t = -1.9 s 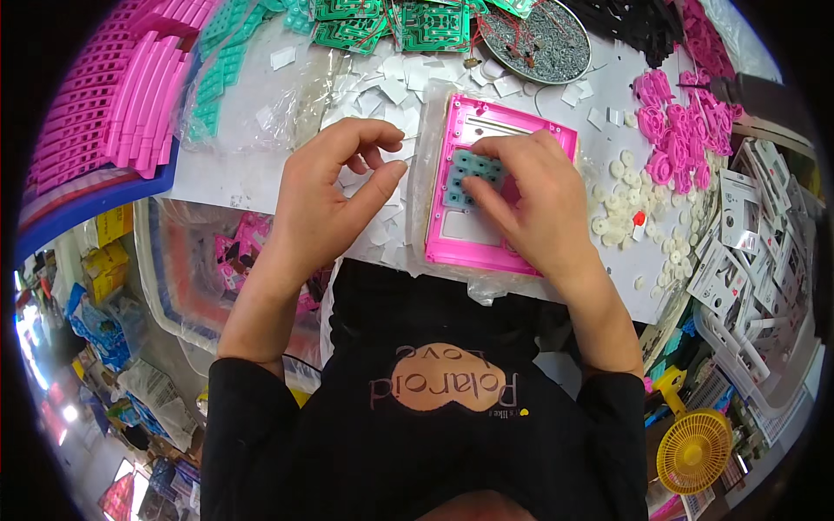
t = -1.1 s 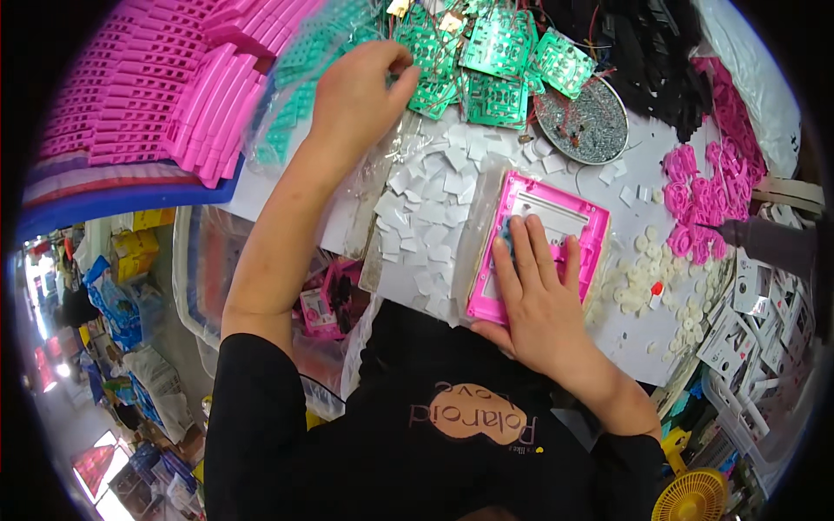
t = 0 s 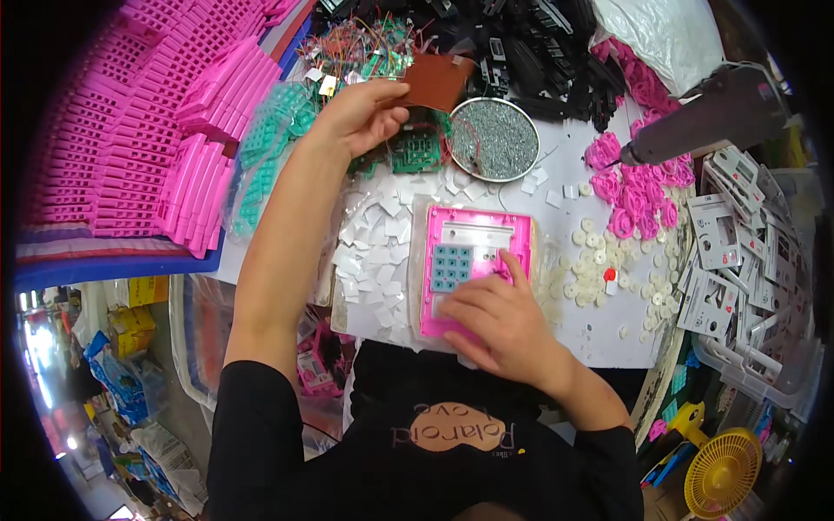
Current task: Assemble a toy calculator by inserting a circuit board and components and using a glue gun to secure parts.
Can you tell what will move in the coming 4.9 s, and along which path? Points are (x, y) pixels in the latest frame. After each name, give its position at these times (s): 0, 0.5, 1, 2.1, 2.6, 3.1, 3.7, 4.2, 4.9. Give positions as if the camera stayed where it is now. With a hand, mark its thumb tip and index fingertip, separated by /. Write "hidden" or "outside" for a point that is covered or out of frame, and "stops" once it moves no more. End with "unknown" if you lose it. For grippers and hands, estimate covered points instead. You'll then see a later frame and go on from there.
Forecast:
brown-backed circuit board with wires: (437, 81) (422, 100) (336, 30) (277, 58) (262, 115) (253, 120) (252, 137) (262, 141) (282, 140)
brown-backed circuit board with wires: hidden hidden hidden (329, 52) (311, 128) (300, 130) (301, 107) (287, 131) (278, 160)
left hand: (401, 84)/(405, 88) (386, 94)/(385, 96) (306, 37)/(313, 39) (249, 75)/(263, 69) (228, 109)/(267, 88) (224, 119)/(253, 101) (238, 126)/(255, 127) (242, 131)/(266, 123) (255, 118)/(288, 104)
right hand: (449, 336)/(446, 308) (436, 322)/(428, 303) (451, 319)/(444, 300) (441, 294)/(435, 275) (343, 101)/(339, 70) (336, 134)/(337, 122) (351, 116)/(346, 104) (352, 148)/(346, 140) (362, 165)/(327, 145)

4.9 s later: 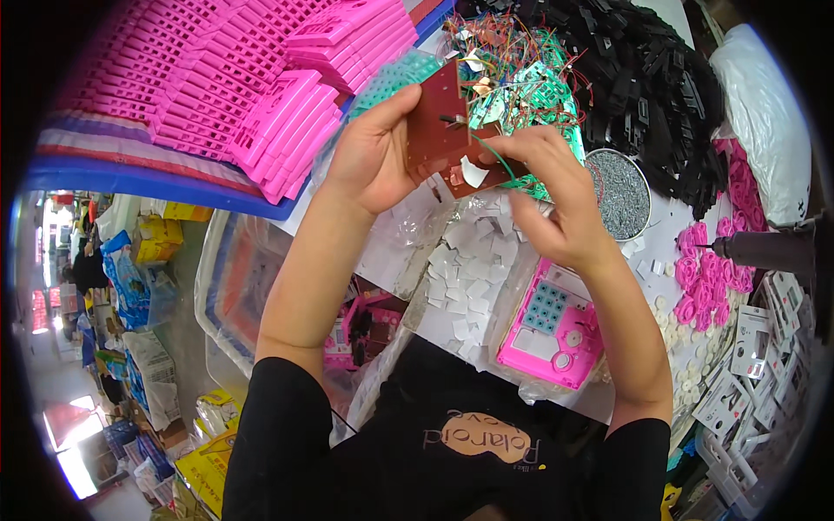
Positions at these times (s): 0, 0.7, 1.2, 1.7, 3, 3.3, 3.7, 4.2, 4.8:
brown-backed circuit board with wires: (437, 121) (458, 136) (454, 152) (456, 156) (388, 81) (494, 221) (524, 255) (513, 273) (498, 280)
brown-backed circuit board with wires: (477, 162) (471, 197) (460, 200) (460, 213) (486, 244) stops
left hand: (403, 82)/(451, 84) (423, 101)/(458, 102) (478, 237)/(469, 228) (451, 226)/(466, 233) (351, 86)/(388, 57) (454, 231)/(460, 146) (495, 272)/(480, 166) (501, 261)/(522, 239) (484, 273)/(507, 252)
right hand: (514, 185)/(493, 151) (481, 220)/(486, 205) (467, 200)/(476, 193) (471, 197)/(480, 193) outside (678, 242)/(666, 241) (626, 306)/(642, 280) (579, 302)/(558, 297) (555, 327)/(546, 310)

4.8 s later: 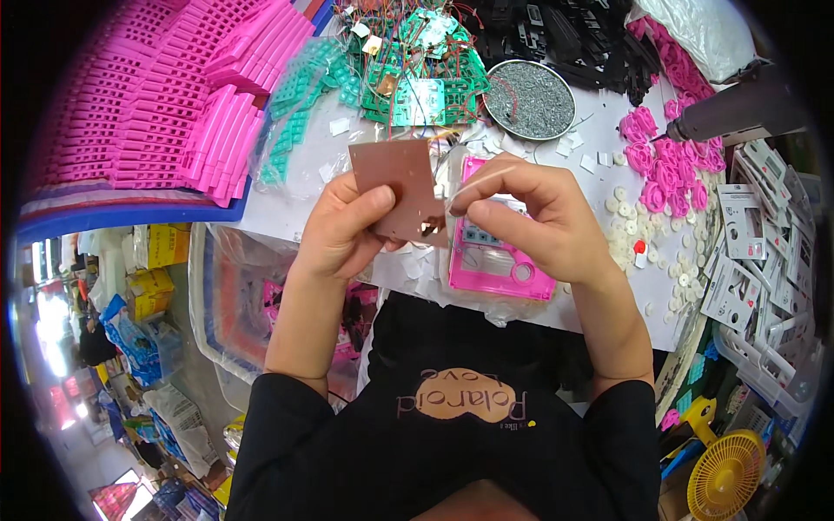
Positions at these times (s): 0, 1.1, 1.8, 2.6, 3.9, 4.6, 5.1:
brown-backed circuit board with wires: (399, 190) (392, 170) (405, 228) (488, 318) (512, 298) (503, 229) (499, 222)
left hand: (383, 188)/(411, 169) (360, 166)/(392, 140) (379, 224)/(404, 204) (461, 319)/(472, 316) (486, 333)/(510, 305) (451, 343)/(469, 281) (428, 288)/(431, 242)
right hand: (468, 217)/(456, 205) (454, 202)/(449, 181) (586, 366)/(583, 352) (575, 355)/(579, 306) (513, 297)/(501, 258) (499, 220)/(504, 196) (489, 214)/(511, 177)

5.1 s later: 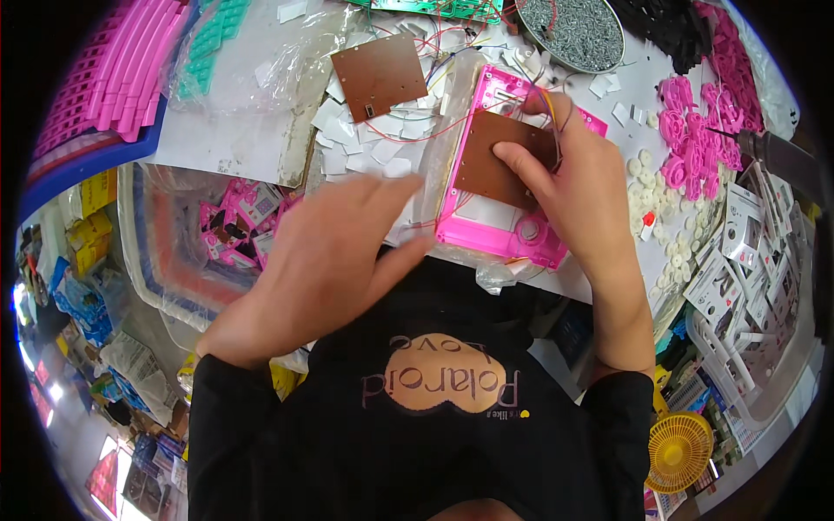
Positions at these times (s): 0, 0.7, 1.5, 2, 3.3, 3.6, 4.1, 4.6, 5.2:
dark gray electric screwdriver: (786, 159) (786, 159) (786, 159) (786, 159) hidden (752, 123) (749, 288) (753, 310) (760, 254)
left hand: (404, 244)/(413, 179) (454, 231)/(489, 184) (463, 233)/(496, 181) (602, 27)/(584, 15) (565, 31)/(556, 20) (582, 7)/outside (531, 200)/(527, 196) (542, 205)/(542, 192) (586, 18)/(564, 9)
right hand: (497, 148)/(533, 106) (556, 191)/(551, 166) (556, 239)/(554, 222) unknown

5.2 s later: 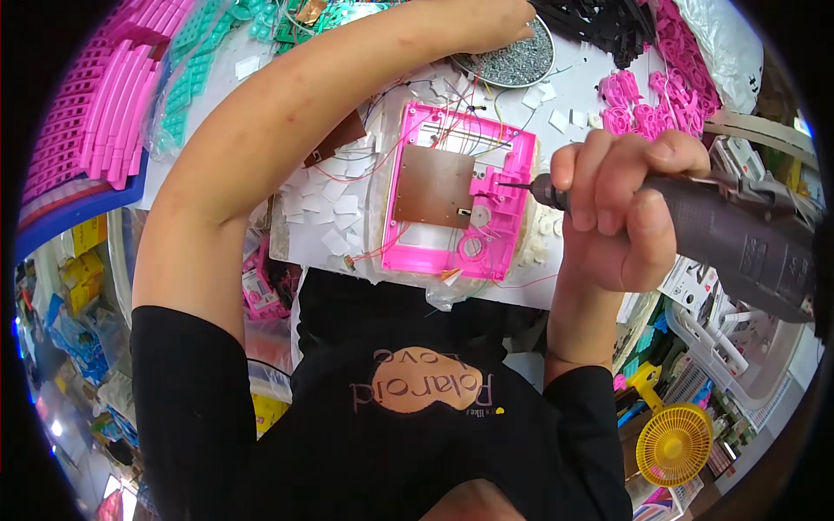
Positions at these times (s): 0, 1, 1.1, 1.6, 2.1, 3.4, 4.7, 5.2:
dark gray electric screwdriver: (697, 228) (646, 209) (644, 201) (647, 260) (642, 274) (647, 233) (595, 281) (712, 157)
left hand: (517, 33)/(496, 28) (436, 206)/(418, 200) (433, 210)/(416, 203) (433, 229)/(421, 214) (427, 229)/(421, 210) (419, 209)/(409, 202) (399, 226)/(417, 205) (441, 271)/(442, 256)
right hand: (647, 213)/(661, 134) (469, 167)/(514, 149) (475, 167)/(512, 138) (537, 294)/(563, 189) (502, 289)/(533, 195) (527, 242)/(515, 145) (416, 253)/(454, 205) (681, 210)/(750, 165)

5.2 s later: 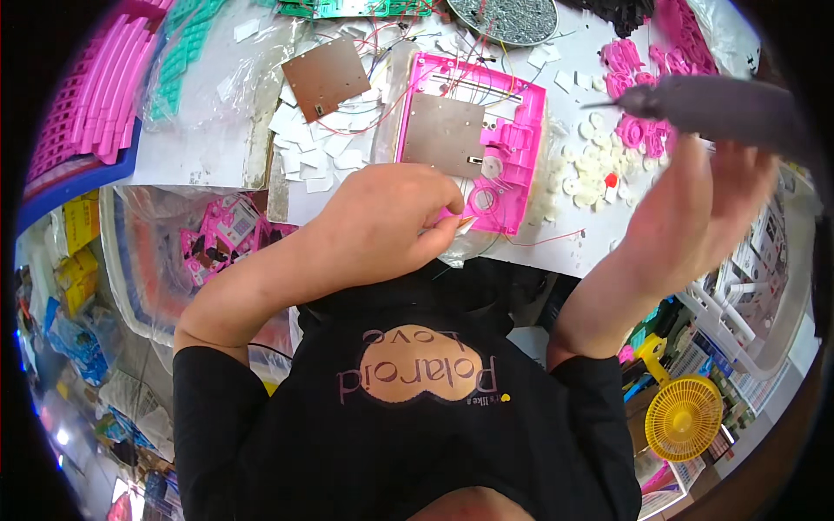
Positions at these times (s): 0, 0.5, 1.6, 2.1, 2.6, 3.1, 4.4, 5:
small wired copper tab with white backing: (465, 224) (463, 203) (441, 201) (444, 189) (442, 194) (431, 175) (419, 183) (417, 178)
left hand: (451, 223)/(452, 208) (433, 208)/(445, 197) (418, 207)/(429, 198) (422, 205)/(422, 188) (433, 183)/(429, 171) (416, 179)/(417, 171) (414, 150)/(420, 134) (363, 208)/(353, 201)
right hand: (698, 143)/(754, 110) (478, 202)/(457, 180) (456, 209)/(452, 176) (459, 196)/(464, 187) (451, 198)/(456, 186) (439, 202)/(436, 189) (448, 224)/(422, 194) (451, 227)/(422, 179)

